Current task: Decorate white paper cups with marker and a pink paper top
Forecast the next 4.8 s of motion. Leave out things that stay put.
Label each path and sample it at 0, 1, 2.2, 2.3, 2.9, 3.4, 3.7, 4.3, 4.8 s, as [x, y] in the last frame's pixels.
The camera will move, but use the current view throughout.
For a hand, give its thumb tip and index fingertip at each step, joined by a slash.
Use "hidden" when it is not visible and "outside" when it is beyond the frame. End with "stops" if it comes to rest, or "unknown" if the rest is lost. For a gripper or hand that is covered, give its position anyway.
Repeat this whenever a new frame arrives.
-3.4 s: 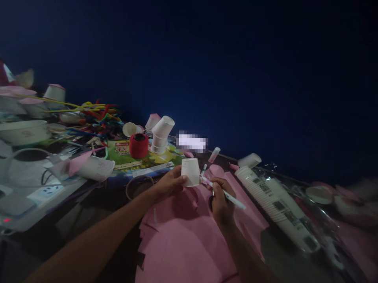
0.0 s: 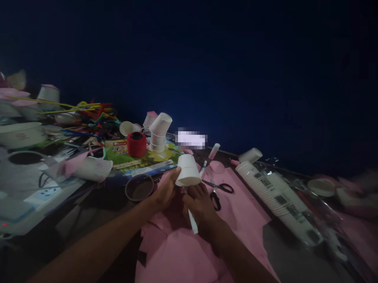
white paper cup: [188, 170] [183, 166] [187, 171] [188, 170] [181, 164] [177, 161] [179, 163] [184, 167] [183, 164]
white marker with pink band: [191, 216] [190, 209] [191, 215] [191, 216] [191, 208] [193, 207] [195, 203] [194, 210] [193, 206]
left hand: [183, 167]/[188, 172] [178, 165]/[183, 165] [182, 170]/[192, 172] [182, 170]/[192, 172] [174, 163]/[187, 163] [170, 159]/[184, 158] [172, 160]/[188, 162] [178, 164]/[186, 166] [176, 162]/[188, 162]
right hand: [185, 201]/[184, 204] [182, 198]/[180, 194] [183, 202]/[181, 200] [183, 203]/[180, 200] [185, 195]/[182, 195] [185, 197]/[182, 193] [188, 193]/[184, 183] [187, 196]/[183, 196] [187, 193]/[183, 193]

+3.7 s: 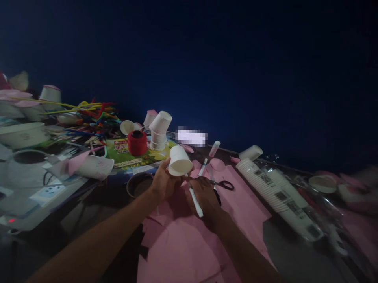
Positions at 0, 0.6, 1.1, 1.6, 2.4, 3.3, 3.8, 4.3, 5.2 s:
white paper cup: [180, 160] [184, 165] [183, 162] [182, 159] [183, 160] [178, 157] [189, 168] stops
white marker with pink band: [195, 200] [194, 206] [194, 203] [229, 176] [221, 178] hidden hidden hidden [225, 170]
white marker with teal band: [203, 167] [203, 167] [203, 167] [203, 167] [203, 167] [203, 167] [203, 165] [210, 152] [206, 180]
left hand: [172, 158]/[188, 160] [178, 162]/[187, 163] [176, 159]/[188, 160] [176, 161]/[183, 157] [181, 162]/[183, 158] [172, 157]/[182, 155] [187, 175]/[187, 161] [185, 177]/[184, 159] [202, 188]/[202, 193]
right hand: [188, 190]/[185, 181] [188, 193]/[183, 193] [187, 190]/[184, 190] [229, 177]/[232, 163] [221, 170]/[217, 167] [217, 166]/[212, 163] [203, 163]/[208, 166] [215, 146]/[213, 151] [211, 173]/[211, 180]

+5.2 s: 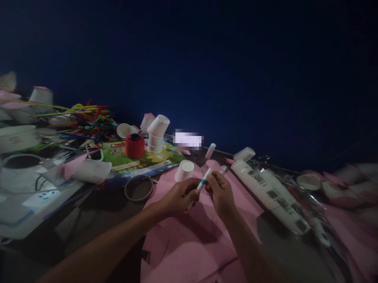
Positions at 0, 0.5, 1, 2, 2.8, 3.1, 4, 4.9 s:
white marker with teal band: [204, 181] [203, 185] [203, 185] [202, 185] [192, 187] [194, 192] [221, 186] [221, 189]
small white marker cap: hidden hidden hidden hidden [215, 181] hidden hidden [203, 191]
left hand: [200, 189]/[200, 194] [203, 188]/[196, 197] [203, 185]/[197, 194] [203, 188]/[199, 199] [193, 178]/[196, 179] [195, 179]/[195, 179] [192, 179]/[183, 160] [180, 165]/[189, 165]
right hand: [208, 174]/[208, 181] [202, 178]/[203, 184] [207, 174]/[204, 182] [213, 173]/[211, 183] [212, 180]/[213, 163] [198, 190]/[191, 177] [215, 182]/[213, 171] [212, 179]/[205, 175]

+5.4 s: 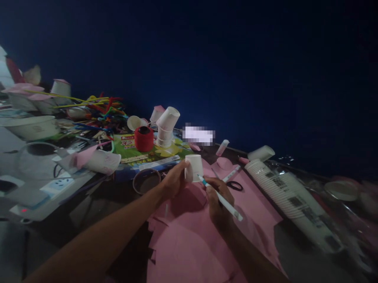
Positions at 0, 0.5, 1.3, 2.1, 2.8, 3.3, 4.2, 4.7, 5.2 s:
white marker with teal band: [221, 199] [218, 197] [218, 199] [223, 195] [223, 193] [225, 192] [227, 190] [229, 191] [216, 200]
right hand: [209, 188]/[206, 181] [207, 186]/[203, 181] [208, 189]/[203, 184] [212, 184]/[207, 180] [212, 182]/[208, 180] [215, 181]/[210, 180] [215, 181]/[211, 182] [218, 181]/[213, 179] [207, 192]/[203, 183]

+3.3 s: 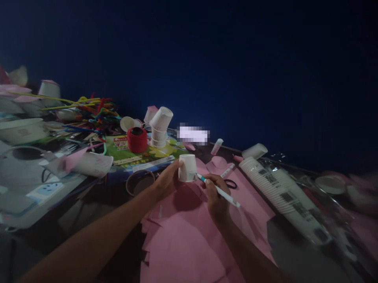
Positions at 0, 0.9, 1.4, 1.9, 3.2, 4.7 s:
white marker with teal band: [219, 191] [221, 189] [222, 190] [209, 199] [213, 194] [208, 197]
right hand: [208, 180]/[204, 179] [209, 181]/[205, 181] [211, 180]/[207, 178] [200, 192]/[196, 183] [205, 185]/[200, 179] [199, 190]/[194, 183]

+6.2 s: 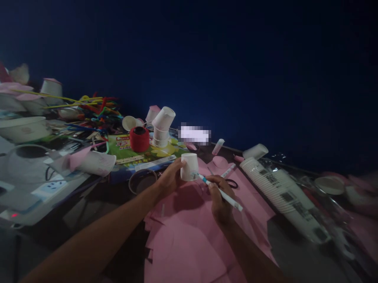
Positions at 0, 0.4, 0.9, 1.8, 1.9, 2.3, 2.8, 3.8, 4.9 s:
white paper cup: [190, 167] [190, 166] [190, 166] [189, 165] [189, 166] [186, 162] [186, 162] [180, 156] [184, 158]
white marker with teal band: [221, 192] [218, 192] [216, 195] [224, 188] [224, 189] [207, 188] [192, 188] [181, 178] [181, 178]
left hand: [187, 162]/[190, 159] [187, 162]/[192, 158] [188, 162]/[191, 158] [184, 159]/[191, 157] [184, 159]/[191, 157] [181, 156]/[188, 155] [181, 156]/[186, 157] [181, 155]/[176, 150] [186, 168]/[180, 150]
right hand: [212, 184]/[207, 180] [210, 183]/[205, 180] [207, 186]/[202, 182] [220, 181]/[214, 170] [220, 180]/[215, 169] [202, 188]/[204, 169] [201, 192]/[198, 172] [220, 172]/[216, 171] [213, 189]/[209, 182]

